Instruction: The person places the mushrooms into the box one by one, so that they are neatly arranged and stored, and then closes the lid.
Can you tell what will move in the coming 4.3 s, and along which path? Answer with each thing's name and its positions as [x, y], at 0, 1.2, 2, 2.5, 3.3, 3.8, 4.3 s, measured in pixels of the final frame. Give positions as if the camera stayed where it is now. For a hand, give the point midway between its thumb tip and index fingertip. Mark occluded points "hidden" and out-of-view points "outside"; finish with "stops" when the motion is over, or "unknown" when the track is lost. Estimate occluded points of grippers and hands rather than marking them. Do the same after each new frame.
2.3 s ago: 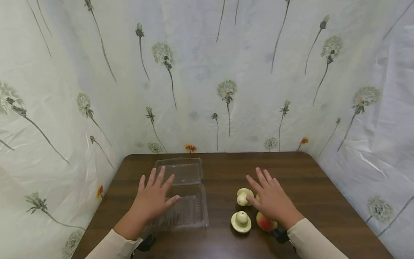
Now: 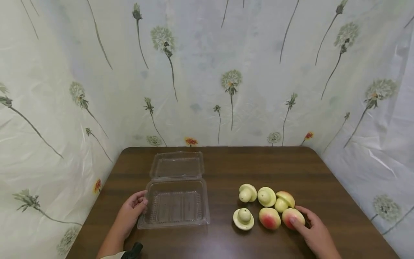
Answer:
yellow mushroom with red-tinted cap: [293, 218] [294, 218] [298, 214] [287, 205] [250, 190] [230, 192] [217, 194]
right hand: [297, 207] [300, 209] [305, 206] [293, 197] [258, 184] [239, 187] [226, 188]

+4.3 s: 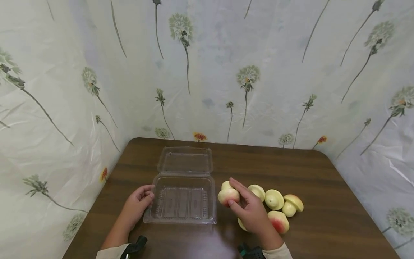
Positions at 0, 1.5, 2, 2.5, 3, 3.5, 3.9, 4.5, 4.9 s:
yellow mushroom with red-tinted cap: [228, 194] [197, 199] [180, 204] [168, 208] [163, 207] stops
right hand: [237, 189] [203, 194] [186, 199] [175, 202] [169, 200] [170, 201] [171, 205] [170, 201] [171, 200]

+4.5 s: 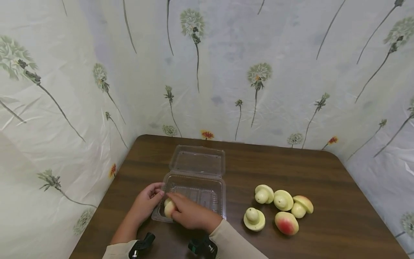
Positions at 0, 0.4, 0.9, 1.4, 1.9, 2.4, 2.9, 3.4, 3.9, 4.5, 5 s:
yellow mushroom with red-tinted cap: [254, 219] [254, 219] [254, 219] [254, 219] [254, 219] [253, 216] [251, 212] [250, 212] [248, 213] [243, 203] [229, 199]
right hand: [178, 199] [179, 198] [191, 202] [219, 210] [254, 215] [258, 216] [255, 211] [254, 209] [251, 208] [248, 200] [234, 195]

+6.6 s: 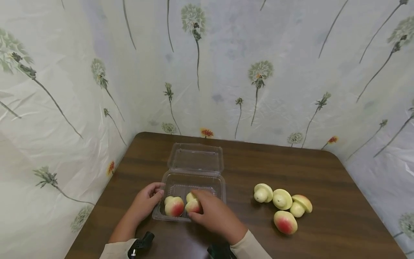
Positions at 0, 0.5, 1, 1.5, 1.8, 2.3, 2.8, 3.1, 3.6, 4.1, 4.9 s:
right hand: [199, 199] [196, 204] [196, 206] [196, 207] [194, 207] [195, 199] [203, 196] [221, 196] [240, 195] [263, 204] [299, 210]

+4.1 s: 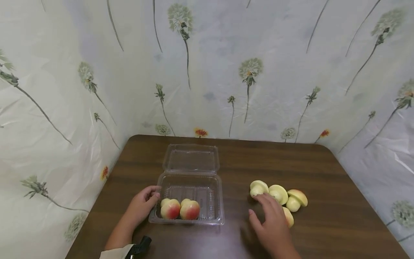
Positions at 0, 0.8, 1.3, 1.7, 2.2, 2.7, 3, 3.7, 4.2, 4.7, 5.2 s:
yellow mushroom with red-tinted cap: [286, 218] [286, 218] [282, 217] [281, 217] [281, 216] [280, 216] [281, 215] [274, 213] [262, 212] [246, 205] [230, 204]
right hand: [259, 200] [295, 205] [292, 207] [290, 207] [290, 207] [288, 207] [289, 205] [283, 205] [270, 203] [254, 198] [237, 197]

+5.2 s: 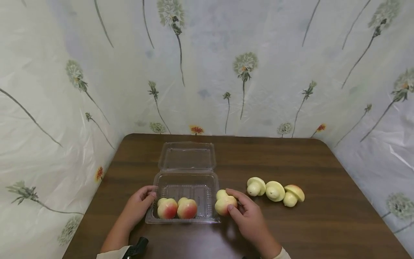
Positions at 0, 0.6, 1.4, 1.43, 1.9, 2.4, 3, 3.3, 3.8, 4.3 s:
yellow mushroom with red-tinted cap: [226, 203] [215, 203] [205, 205] stops
right hand: [234, 195] [223, 195] [211, 200] [211, 200] [209, 200] [208, 201] [206, 202] [206, 202] [202, 196] [195, 199]

